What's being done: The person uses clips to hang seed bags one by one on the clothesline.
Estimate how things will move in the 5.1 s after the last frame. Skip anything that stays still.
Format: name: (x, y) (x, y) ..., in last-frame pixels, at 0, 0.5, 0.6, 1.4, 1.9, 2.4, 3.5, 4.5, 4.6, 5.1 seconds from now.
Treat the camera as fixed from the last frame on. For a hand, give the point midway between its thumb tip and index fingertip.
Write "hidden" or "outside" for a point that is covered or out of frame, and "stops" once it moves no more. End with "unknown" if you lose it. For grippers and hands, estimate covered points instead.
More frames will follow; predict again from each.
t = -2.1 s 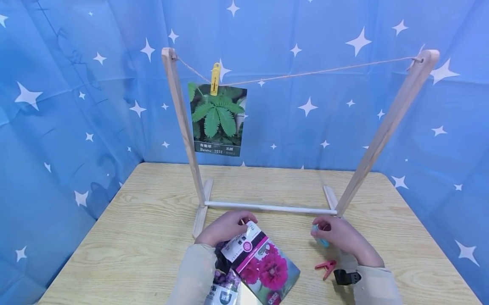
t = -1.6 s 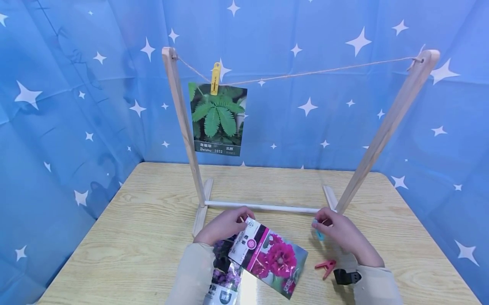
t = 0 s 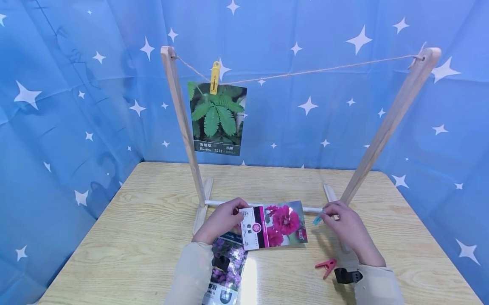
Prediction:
magenta flower seed bag: (274, 225) (272, 227) (273, 227) (279, 225) (279, 211) (278, 202) (277, 183) (286, 171) (286, 170) (286, 156)
light blue clip: (319, 219) (321, 212) (321, 211) (323, 206) (327, 202) (329, 200) (340, 193) (351, 192) (352, 191) (354, 186)
left hand: (253, 213) (252, 210) (252, 210) (254, 210) (251, 207) (249, 201) (247, 193) (251, 184) (251, 183) (253, 174)
right hand: (327, 216) (330, 214) (331, 214) (334, 207) (338, 202) (342, 199) (353, 196) (365, 196) (366, 194) (371, 191)

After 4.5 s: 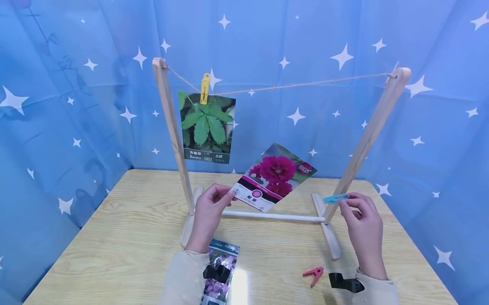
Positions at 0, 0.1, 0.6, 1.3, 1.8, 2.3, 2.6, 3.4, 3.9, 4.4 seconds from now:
magenta flower seed bag: (274, 178) (274, 177) (273, 163) (273, 148) (273, 145) (268, 141) (267, 141) (264, 139) stops
light blue clip: (335, 198) (336, 197) (338, 193) (335, 195) (331, 192) (319, 186) (320, 175) (320, 143) (309, 107) (287, 91)
left hand: (239, 191) (240, 190) (242, 181) (243, 170) stops
right hand: (348, 203) (349, 201) (354, 197) (349, 201) (343, 198) (333, 192) (334, 181) (335, 148) (325, 110) (302, 90)

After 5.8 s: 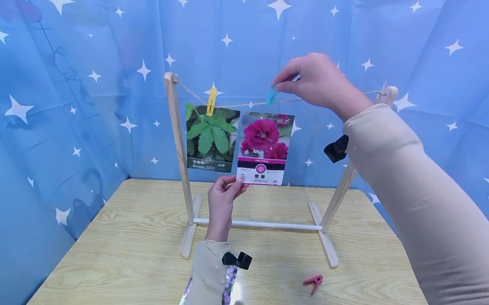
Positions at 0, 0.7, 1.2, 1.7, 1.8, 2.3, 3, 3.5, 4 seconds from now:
light blue clip: (272, 96) (273, 106) (274, 110) stops
left hand: (246, 179) (247, 179) (249, 179) (248, 179) (249, 179) (248, 178) (241, 176) (242, 178) (256, 190)
right hand: (281, 85) (282, 97) (280, 101) (278, 102) (280, 102) (287, 100) (302, 103) (312, 115) (312, 147)

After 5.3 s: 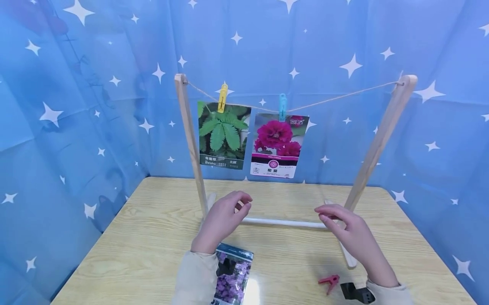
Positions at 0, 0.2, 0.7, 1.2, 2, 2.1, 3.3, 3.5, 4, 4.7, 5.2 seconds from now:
purple flower seed bag: (231, 277) (231, 277) (231, 277) (231, 277) (231, 277) (231, 277) (231, 277) (231, 277) (231, 277) (239, 282) (240, 283)
red clip: (330, 282) (330, 282) (330, 282) (330, 282) (330, 282) (330, 282) (330, 282) (324, 283) (322, 278) (319, 278) (319, 272)
left hand: (257, 204) (257, 207) (254, 211) (254, 219) (249, 228) (249, 228) (253, 239) (256, 242) (258, 248) (253, 256) (254, 259)
right hand: (325, 214) (325, 217) (320, 219) (317, 235) (320, 259) (320, 260) (326, 285) (327, 285) (326, 282) (325, 282) (323, 277)

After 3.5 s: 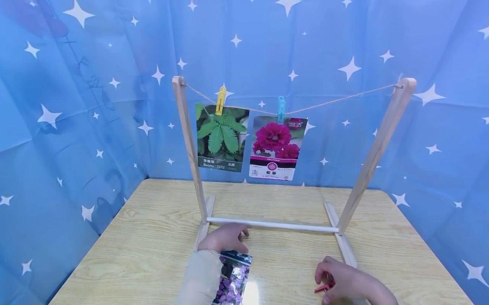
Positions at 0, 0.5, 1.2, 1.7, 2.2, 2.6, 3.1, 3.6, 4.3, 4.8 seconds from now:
purple flower seed bag: (231, 283) (231, 283) (233, 285) (234, 286) (233, 286) (231, 284) (233, 280) (239, 283) (243, 279) (252, 272)
red clip: (322, 288) (321, 283) (318, 282) (317, 276) (318, 272) (314, 266) (313, 250) (320, 250) (321, 250) (322, 245)
left hand: (254, 246) (256, 251) (252, 260) (252, 262) (250, 261) (248, 254) (254, 252) (250, 249) (247, 238) (249, 236)
right hand: (327, 290) (326, 286) (324, 286) (323, 281) (321, 273) (314, 265) (316, 252) (320, 248) (324, 243) (327, 236)

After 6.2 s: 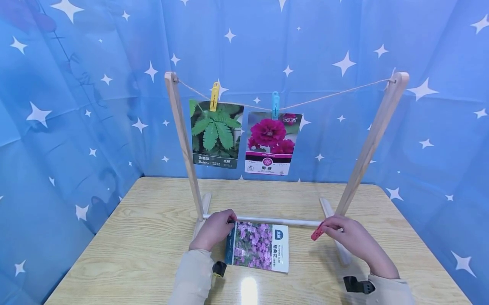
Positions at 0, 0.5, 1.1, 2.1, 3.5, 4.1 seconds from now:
purple flower seed bag: (258, 247) (260, 248) (267, 242) (272, 221) (272, 214) (279, 213)
red clip: (318, 232) (318, 232) (322, 228) (326, 217) (333, 208) (337, 206)
left hand: (241, 222) (243, 224) (246, 219) (245, 216) (253, 223) (254, 222)
right hand: (327, 229) (328, 229) (330, 225) (338, 217) (342, 213) (347, 210)

